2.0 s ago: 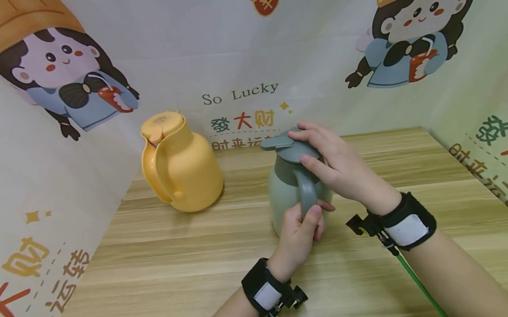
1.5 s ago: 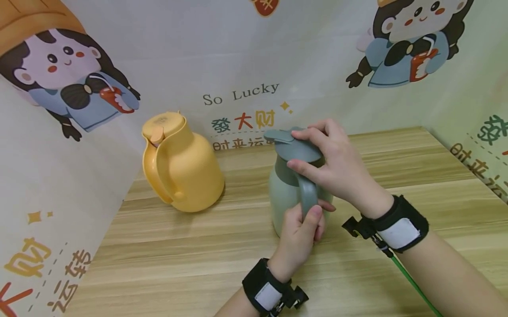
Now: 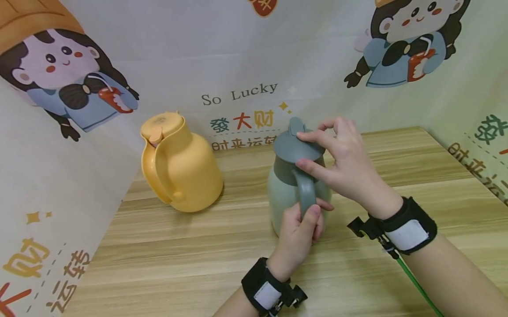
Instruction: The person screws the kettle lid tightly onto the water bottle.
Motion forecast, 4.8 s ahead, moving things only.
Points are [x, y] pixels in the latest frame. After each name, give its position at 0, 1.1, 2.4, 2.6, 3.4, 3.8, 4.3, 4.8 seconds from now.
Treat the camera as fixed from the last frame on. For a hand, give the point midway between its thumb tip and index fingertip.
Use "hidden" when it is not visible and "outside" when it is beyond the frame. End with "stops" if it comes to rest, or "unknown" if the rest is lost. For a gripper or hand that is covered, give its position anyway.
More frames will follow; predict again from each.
right hand: [288, 151] [289, 150] [287, 159] [288, 160] [289, 159] [287, 162] [290, 162] [293, 160]

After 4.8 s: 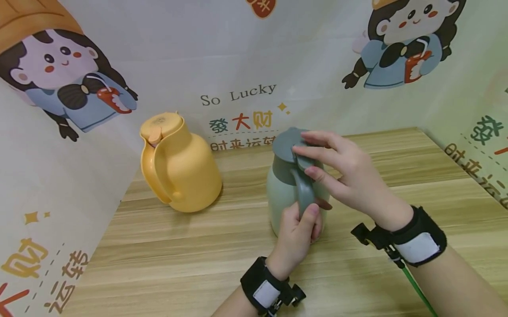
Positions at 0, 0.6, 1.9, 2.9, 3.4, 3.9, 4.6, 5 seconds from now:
left hand: [310, 209] [311, 208] [310, 209] [305, 202] stops
right hand: [292, 159] [292, 161] [290, 158] [291, 158] [304, 150] [309, 162] [308, 189] [306, 195]

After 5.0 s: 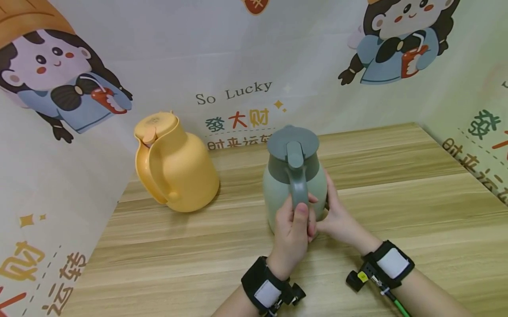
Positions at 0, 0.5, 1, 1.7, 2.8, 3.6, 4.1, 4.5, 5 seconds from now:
pale green thermos kettle: [295, 187] [292, 185] [278, 176] [247, 156] [236, 154] stops
gray-blue kettle lid: [293, 143] [290, 142] [273, 129] [238, 108] [225, 112] stops
left hand: [301, 200] [293, 199] [273, 191] [238, 162] [226, 158] stops
right hand: [303, 194] [300, 194] [287, 183] [258, 162] [246, 160] [245, 159] [246, 158] [249, 165] [278, 182]

